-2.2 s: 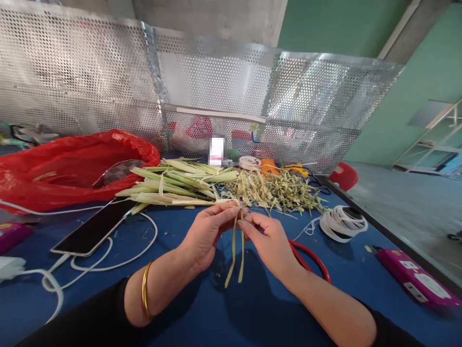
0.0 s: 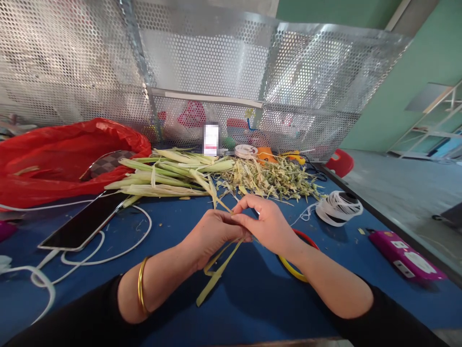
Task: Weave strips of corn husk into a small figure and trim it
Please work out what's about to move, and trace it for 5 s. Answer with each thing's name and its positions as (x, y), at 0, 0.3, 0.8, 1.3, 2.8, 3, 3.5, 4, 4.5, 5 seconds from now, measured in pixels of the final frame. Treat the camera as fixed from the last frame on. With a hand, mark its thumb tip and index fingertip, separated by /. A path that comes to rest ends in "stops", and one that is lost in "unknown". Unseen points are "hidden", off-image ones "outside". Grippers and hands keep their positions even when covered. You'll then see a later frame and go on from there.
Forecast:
woven corn husk strips: (235, 224) (240, 223) (234, 203) (235, 203) (234, 200) (236, 201) (233, 200) (234, 207) (235, 207) (238, 207)
left hand: (251, 237)/(253, 235) (252, 235)/(252, 234) (235, 202)/(236, 196) (238, 206)/(236, 202) (232, 194)/(236, 201) (239, 199)/(238, 202) (228, 192)/(238, 198) (240, 203)/(239, 205) (242, 209)/(239, 207) (236, 203)/(243, 210)
right hand: (236, 214)/(237, 217) (239, 208)/(239, 212) (226, 224)/(236, 223) (237, 219)/(239, 231) (251, 207)/(258, 224) (251, 208)/(257, 225) (249, 209)/(255, 224) (237, 222)/(244, 238) (248, 200)/(245, 192) (242, 201)/(237, 204)

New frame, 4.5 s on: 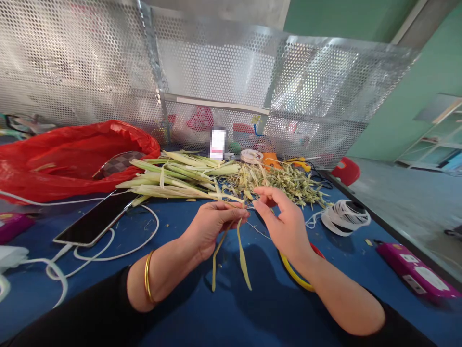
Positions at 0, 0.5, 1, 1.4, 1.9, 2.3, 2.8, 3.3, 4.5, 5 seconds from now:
woven corn husk strips: (242, 210) (246, 211) (247, 211) (246, 207) (241, 209) (246, 226) (230, 215) (228, 214) (245, 206) (237, 207)
left hand: (249, 213)/(246, 210) (243, 206)/(250, 214) (249, 211)/(250, 218) (247, 209)/(248, 214) (247, 212)/(247, 219) (256, 244)/(256, 255) (238, 203)/(236, 214) (235, 200)/(237, 210) (248, 211)/(244, 211) (242, 208)/(240, 209)
right hand: (256, 204)/(252, 196) (250, 205)/(244, 208) (252, 204)/(251, 212) (257, 198)/(250, 203) (249, 209)/(250, 214) (238, 222)/(241, 229) (236, 238)/(233, 239) (233, 239)/(220, 233) (251, 202)/(251, 212) (245, 221)/(234, 219)

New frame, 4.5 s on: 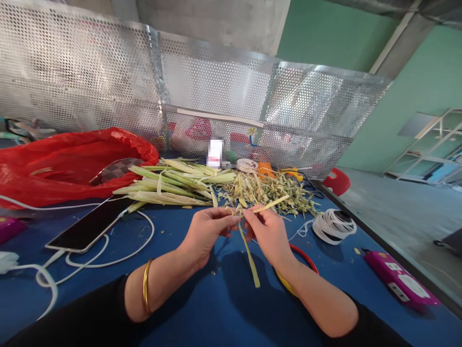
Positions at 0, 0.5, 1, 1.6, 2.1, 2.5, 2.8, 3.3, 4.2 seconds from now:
woven corn husk strips: (239, 213) (232, 215) (242, 218) (238, 216) (235, 214) (235, 214) (235, 214) (237, 217) (247, 231)
left hand: (242, 218)/(239, 218) (236, 216)/(235, 216) (247, 227)/(246, 228) (242, 217)/(242, 220) (240, 216)/(238, 217) (239, 215)/(237, 216) (239, 217)/(238, 217) (241, 220)/(241, 223) (242, 242)/(246, 253)
right hand: (245, 210)/(245, 220) (239, 228)/(229, 226) (246, 215)/(247, 222) (243, 217)/(247, 207) (252, 214)/(247, 213) (256, 214)/(265, 231) (253, 221)/(264, 237) (249, 224)/(256, 237) (245, 214)/(249, 223)

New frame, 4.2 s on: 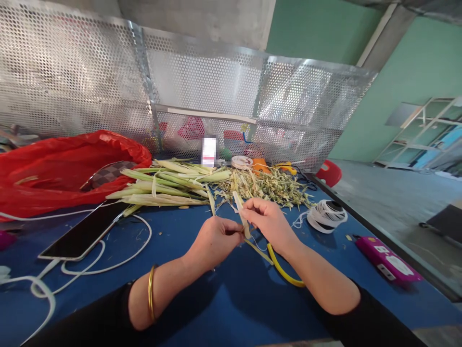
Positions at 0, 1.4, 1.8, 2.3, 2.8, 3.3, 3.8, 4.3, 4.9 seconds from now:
woven corn husk strips: (244, 227) (237, 221) (231, 216) (226, 214) (227, 217) (225, 211) (222, 213) (226, 214) (231, 209)
left hand: (239, 238)/(244, 248) (244, 221)/(241, 231) (238, 213)/(234, 219) (233, 204)/(230, 215) (235, 206)/(232, 221) (229, 201)/(223, 213) (223, 198)/(218, 210) (233, 206)/(230, 206) (236, 210)/(232, 208)
right hand: (241, 210)/(246, 219) (243, 203)/(247, 217) (255, 200)/(256, 197) (224, 227)/(227, 239) (225, 224)/(225, 237) (224, 228)/(223, 240) (227, 235)/(226, 249) (225, 233)/(225, 246) (244, 210)/(238, 206)

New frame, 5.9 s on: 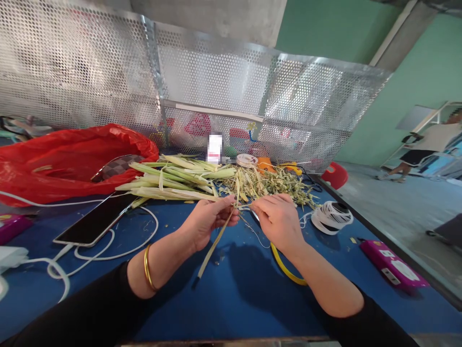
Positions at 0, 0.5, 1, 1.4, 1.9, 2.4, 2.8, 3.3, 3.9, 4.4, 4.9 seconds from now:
woven corn husk strips: (236, 205) (242, 213) (244, 216) (233, 222) (247, 223) (240, 216) (239, 211) (244, 212) (248, 211) (247, 212) (246, 215)
left hand: (238, 199)/(237, 208) (254, 217)/(250, 221) (252, 226)/(249, 228) (244, 240)/(248, 241) (255, 240)/(257, 242) (246, 214)/(247, 221) (242, 209)/(241, 214) (252, 213)/(246, 229) (253, 212)/(234, 229) (252, 213)/(241, 228) (249, 217)/(242, 231)
right hand: (253, 205)/(252, 214) (245, 208)/(245, 216) (248, 207)/(252, 218) (238, 221)/(239, 223) (246, 213)/(250, 219) (254, 203)/(251, 204) (251, 212)/(251, 219) (246, 206)/(248, 218) (251, 206)/(253, 216) (253, 211)/(253, 217) (256, 217)/(255, 221)

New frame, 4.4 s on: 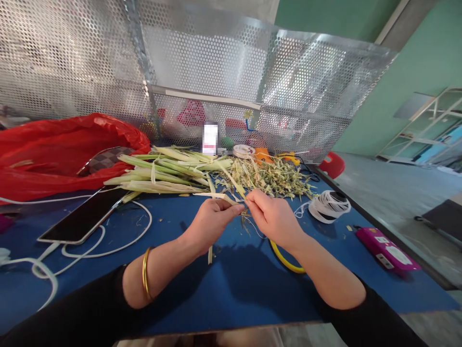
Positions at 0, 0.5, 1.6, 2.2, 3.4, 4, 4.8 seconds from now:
woven corn husk strips: (243, 204) (242, 207) (243, 204) (241, 202) (236, 204) (240, 207) (236, 214)
left hand: (248, 205)/(236, 221) (245, 209)/(238, 224) (242, 207)/(237, 218) (239, 200)/(240, 213) (238, 202)/(235, 207) (244, 203)/(244, 218) (241, 230)/(247, 237)
right hand: (249, 203)/(249, 209) (252, 209)/(251, 213) (247, 202)/(249, 210) (250, 201)/(251, 209) (243, 212)/(242, 220) (244, 200)/(244, 210) (236, 214)/(235, 216)

